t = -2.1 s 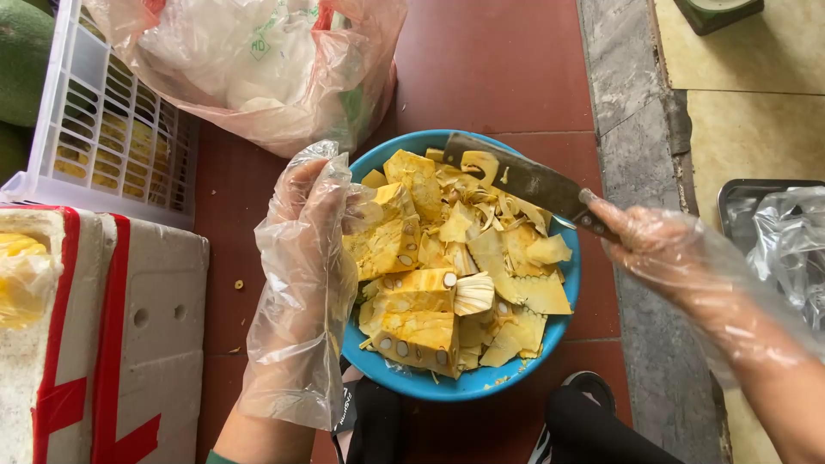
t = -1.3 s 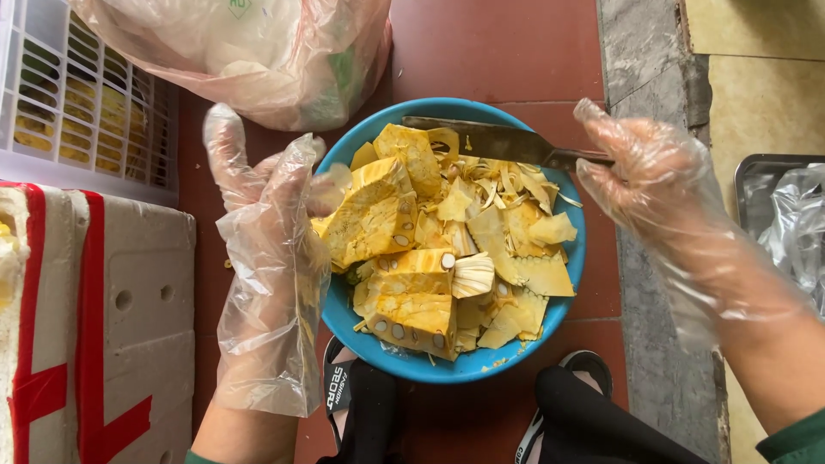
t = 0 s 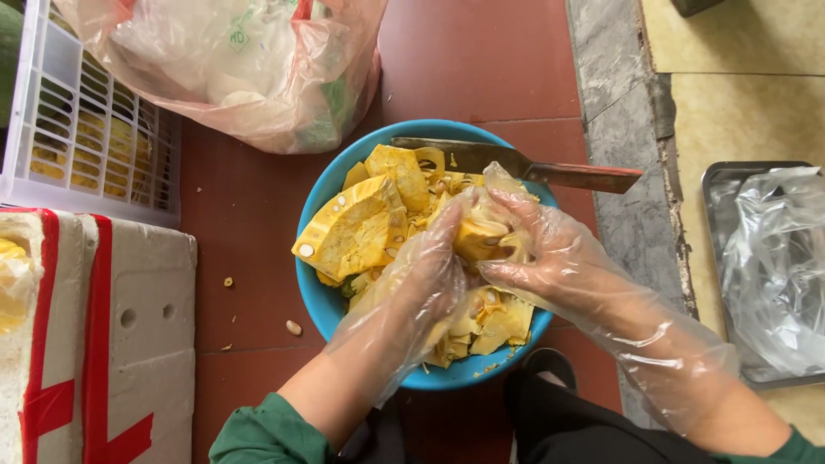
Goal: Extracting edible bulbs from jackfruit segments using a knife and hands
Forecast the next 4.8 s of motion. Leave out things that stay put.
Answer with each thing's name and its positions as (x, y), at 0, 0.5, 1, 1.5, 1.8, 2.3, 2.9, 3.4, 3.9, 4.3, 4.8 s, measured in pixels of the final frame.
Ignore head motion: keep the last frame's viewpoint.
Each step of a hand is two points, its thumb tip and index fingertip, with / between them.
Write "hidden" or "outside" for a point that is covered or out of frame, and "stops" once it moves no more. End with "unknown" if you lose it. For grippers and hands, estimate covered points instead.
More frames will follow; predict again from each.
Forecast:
small yellow jackfruit chunk: (480, 236) (456, 240) (465, 236) (475, 246) (471, 241) (437, 243) (454, 251) (461, 241) (459, 243) (457, 249) (469, 258)
left hand: (459, 199)/(473, 192) (433, 182)/(458, 205) (450, 205)/(465, 208) (484, 244)/(467, 219) (487, 210)/(474, 213) (416, 205)/(444, 219) (444, 221)/(459, 234) (462, 207)/(459, 208) (445, 222)/(453, 218) (454, 233)/(464, 218) (458, 238)/(456, 231)
right hand: (472, 279)/(481, 190) (518, 214)/(499, 182) (497, 236)/(484, 214) (497, 251)/(495, 249) (503, 246)/(481, 236) (518, 245)/(505, 203) (490, 253)/(471, 229) (474, 253)/(473, 209) (483, 251)/(481, 235) (515, 230)/(503, 224) (491, 237)/(483, 246)

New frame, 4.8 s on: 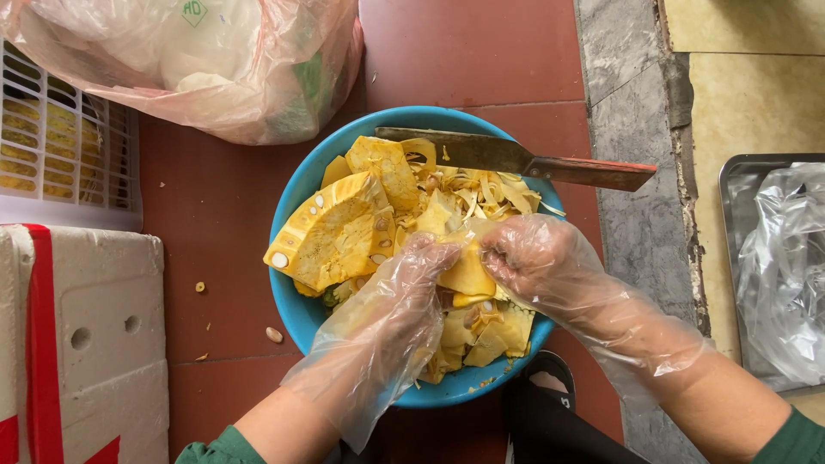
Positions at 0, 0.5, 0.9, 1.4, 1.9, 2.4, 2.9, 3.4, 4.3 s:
wooden-handled knife: (512, 156) (512, 156) (512, 156) (512, 156) (514, 157) (533, 220) (526, 279) (519, 267) (531, 242)
small yellow jackfruit chunk: (469, 271) (456, 252) (461, 243) (446, 233) (439, 231) (402, 212) (398, 242) (416, 247) (426, 235)
left hand: (456, 244)/(452, 234) (434, 226)/(440, 232) (440, 230)/(442, 236) (432, 210)/(434, 212) (424, 206)/(434, 213) (375, 209)/(403, 200) (404, 239)/(379, 189) (409, 201)/(426, 209) (401, 204)/(420, 204)
right hand: (491, 241)/(482, 252) (528, 234)/(518, 212) (499, 255)/(492, 261) (504, 248)/(490, 215) (553, 182)/(550, 158) (564, 273)/(561, 251) (567, 328)/(551, 294) (542, 322)/(525, 287) (562, 305)/(551, 284)

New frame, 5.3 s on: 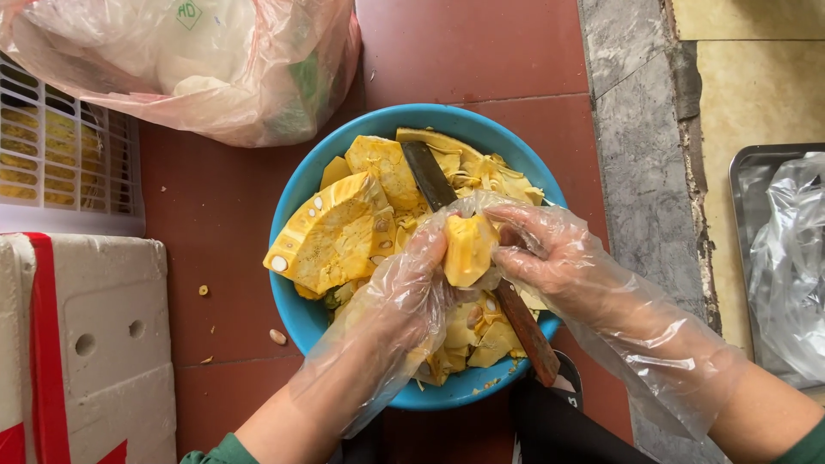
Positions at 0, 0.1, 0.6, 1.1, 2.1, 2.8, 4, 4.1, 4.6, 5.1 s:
small yellow jackfruit chunk: (469, 249) (466, 250) (480, 265) (475, 258) (434, 245) (455, 261) (465, 267) (466, 268) (467, 270) (459, 259)
left hand: (441, 214)/(464, 218) (458, 218)/(470, 221) (507, 309)/(484, 227) (493, 302)/(487, 224) (409, 228)/(444, 206) (415, 228)/(466, 209) (426, 246)/(470, 217) (429, 249)/(469, 217) (439, 244)/(471, 217) (447, 273)/(464, 215)
right hand: (502, 259)/(482, 214) (495, 264)/(481, 226) (513, 287)/(501, 252) (536, 265)/(500, 239) (506, 253)/(487, 233) (491, 277)/(472, 270) (498, 285)/(481, 288) (501, 289)/(480, 288) (502, 293)/(477, 287) (527, 260)/(545, 262)

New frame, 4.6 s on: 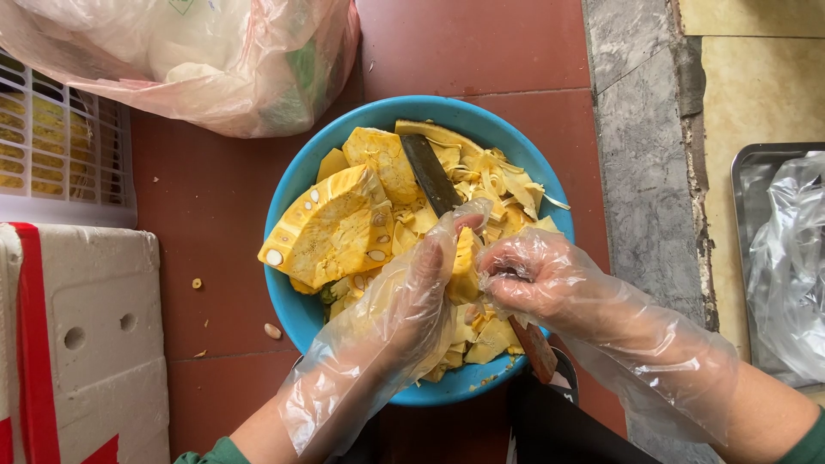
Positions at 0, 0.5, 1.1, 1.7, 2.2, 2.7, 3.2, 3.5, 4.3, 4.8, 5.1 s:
small yellow jackfruit chunk: (465, 264) (458, 253) (468, 267) (477, 277) (484, 276) (477, 277) (472, 272) (441, 257) (450, 272) (456, 278) (446, 276)
left hand: (438, 237)/(470, 211) (446, 267)/(462, 209) (479, 310)/(488, 223) (487, 308)/(490, 220) (516, 298)/(487, 239) (495, 311)/(486, 243) (477, 313)/(473, 242) (453, 294)/(433, 236) (438, 264)/(455, 232) (445, 274)/(467, 235) (437, 275)/(471, 239)
right hand: (499, 289)/(475, 282) (526, 255)/(543, 257) (503, 276)/(501, 251) (503, 278)/(498, 259) (508, 275)/(500, 258) (515, 280)/(508, 272) (534, 274)/(530, 270) (556, 262)/(551, 254) (490, 280)/(486, 252) (510, 260)/(498, 252) (539, 226)/(559, 243)

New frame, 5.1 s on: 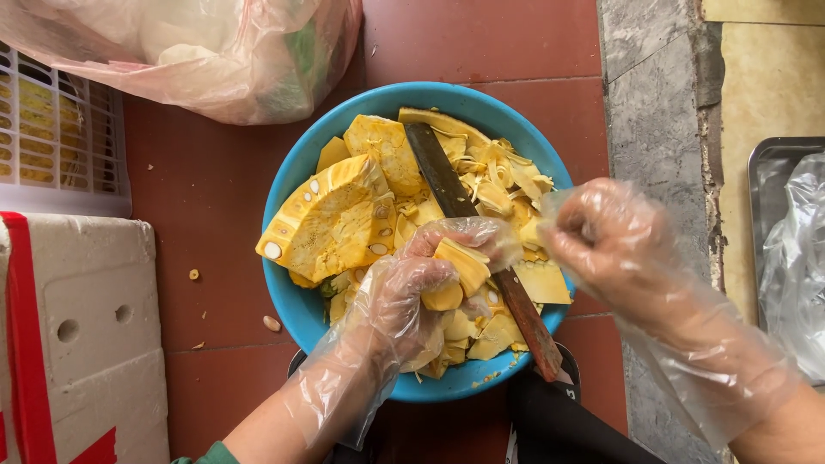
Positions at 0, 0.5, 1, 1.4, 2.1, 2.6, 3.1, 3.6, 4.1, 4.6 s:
small yellow jackfruit chunk: (455, 273) (459, 273) (464, 276) (476, 272) (480, 268) (482, 274) (476, 272) (476, 273) (464, 256) (456, 247)
left hand: (446, 272)/(481, 234) (439, 270)/(465, 236) (441, 276)/(473, 234) (459, 269)/(480, 219) (482, 280)/(487, 232) (490, 297)/(488, 237) (506, 299)/(490, 251) (504, 306)/(500, 257) (462, 282)/(447, 232) (452, 266)/(441, 222)
right hand: (551, 221)/(572, 240) (505, 298)/(495, 269) (512, 299)/(506, 279) (524, 293)/(521, 274) (518, 291)/(512, 252) (542, 285)/(499, 241) (514, 297)/(504, 275) (520, 297)/(510, 277) (554, 264)/(541, 250) (513, 262)/(517, 253)

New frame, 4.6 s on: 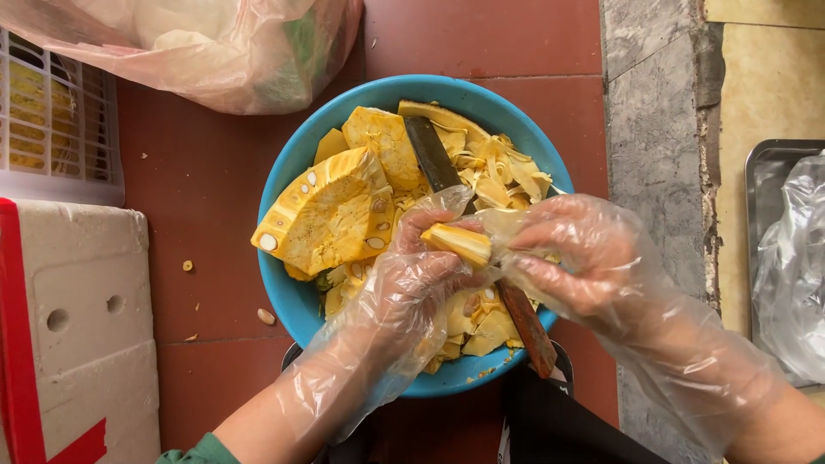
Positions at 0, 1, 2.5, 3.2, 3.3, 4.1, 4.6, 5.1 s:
small yellow jackfruit chunk: (458, 244) (475, 262) (483, 267) (488, 275) (490, 275) (491, 268) (490, 275) (483, 270)
left hand: (453, 263)/(443, 218) (474, 272)/(470, 241) (486, 288)/(504, 260) (498, 300)/(509, 274) (493, 303)/(507, 266) (495, 301)/(497, 265) (486, 304)/(508, 258) (478, 285)/(483, 253)
right hand: (515, 260)/(520, 251) (521, 266)/(510, 260) (518, 289)/(512, 256) (519, 284)/(516, 274) (514, 296)/(510, 269) (523, 271)/(520, 269) (522, 284)/(515, 276) (527, 294)/(519, 268)

